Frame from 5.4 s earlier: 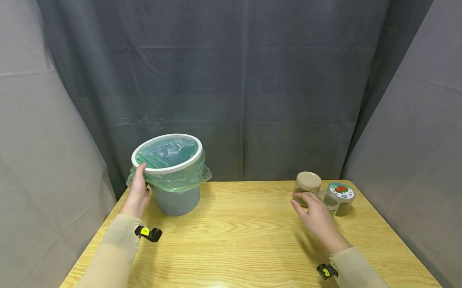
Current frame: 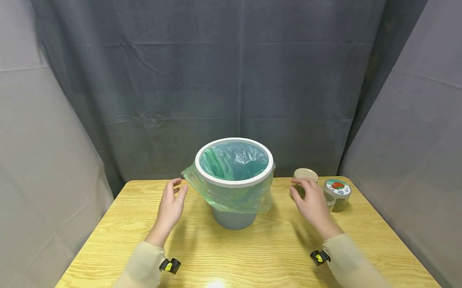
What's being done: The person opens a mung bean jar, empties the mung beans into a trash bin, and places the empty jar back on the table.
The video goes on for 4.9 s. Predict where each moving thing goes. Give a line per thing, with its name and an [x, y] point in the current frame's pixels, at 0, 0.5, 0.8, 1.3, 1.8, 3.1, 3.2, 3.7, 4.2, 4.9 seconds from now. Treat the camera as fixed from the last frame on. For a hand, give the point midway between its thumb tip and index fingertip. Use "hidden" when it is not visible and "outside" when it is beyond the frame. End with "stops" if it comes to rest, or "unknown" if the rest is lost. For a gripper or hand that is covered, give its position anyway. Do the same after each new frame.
mung bean jar with clear lid: [323, 207] [323, 207] [323, 207] [320, 207] [317, 207] [289, 203] [284, 204] [264, 210] [249, 227] [237, 224]
left hand: [192, 181] [196, 192] [196, 196] [198, 201] [196, 199] [197, 190] [197, 189] [206, 195] [234, 219] [252, 227]
right hand: [297, 183] [314, 187] [319, 190] [319, 190] [319, 189] [289, 184] [285, 184] [263, 192] [248, 208] [236, 211]

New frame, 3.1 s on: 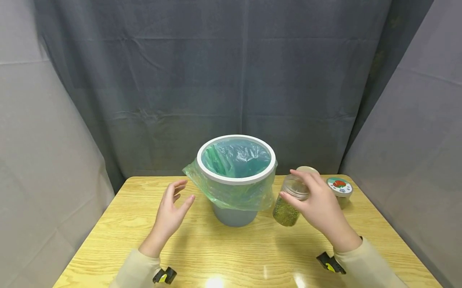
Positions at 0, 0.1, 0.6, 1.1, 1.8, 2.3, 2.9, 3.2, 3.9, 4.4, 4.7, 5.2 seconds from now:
mung bean jar with clear lid: [292, 201] [287, 202] [267, 208] [252, 224] [240, 221] [241, 219] [243, 215] [244, 215] [243, 216] [244, 216] [243, 218] [243, 222]
left hand: [198, 187] [199, 186] [208, 192] [236, 217] [254, 225] [253, 220] [249, 218] [247, 217] [246, 218] [245, 218] [246, 220] [246, 224]
right hand: [291, 182] [287, 182] [266, 190] [251, 205] [239, 209] [241, 205] [251, 200] [253, 200] [256, 200] [257, 201] [256, 203] [256, 205]

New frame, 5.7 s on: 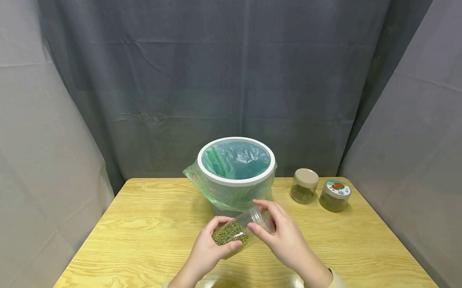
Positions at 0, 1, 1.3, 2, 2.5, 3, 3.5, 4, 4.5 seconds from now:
left hand: [245, 229] [240, 225] [240, 226] [239, 227] [239, 229] [239, 229] [240, 229] [240, 230] [235, 225]

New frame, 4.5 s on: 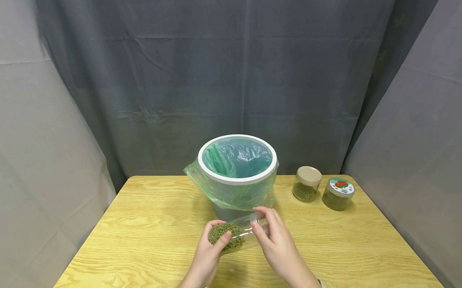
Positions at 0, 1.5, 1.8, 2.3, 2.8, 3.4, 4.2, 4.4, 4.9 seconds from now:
right hand: [258, 213] [256, 220] [257, 219] [258, 215] [256, 219] [255, 222] stops

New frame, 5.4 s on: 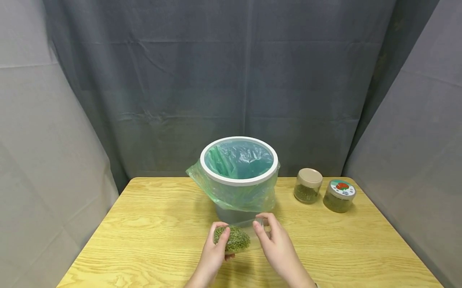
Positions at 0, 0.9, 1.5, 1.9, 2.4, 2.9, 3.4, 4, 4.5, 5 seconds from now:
mung bean jar with clear lid: [242, 236] [240, 240] [240, 240] [240, 239] [243, 238] [243, 239] [243, 242] [242, 244] [239, 248] [244, 239]
left hand: [237, 223] [236, 226] [236, 227] [236, 224] [237, 226] [237, 225] [234, 227] [234, 229] [238, 234] [233, 227]
right hand: [259, 216] [258, 222] [260, 223] [260, 222] [259, 219] [262, 219] [260, 222] [257, 224] [249, 234] [259, 220]

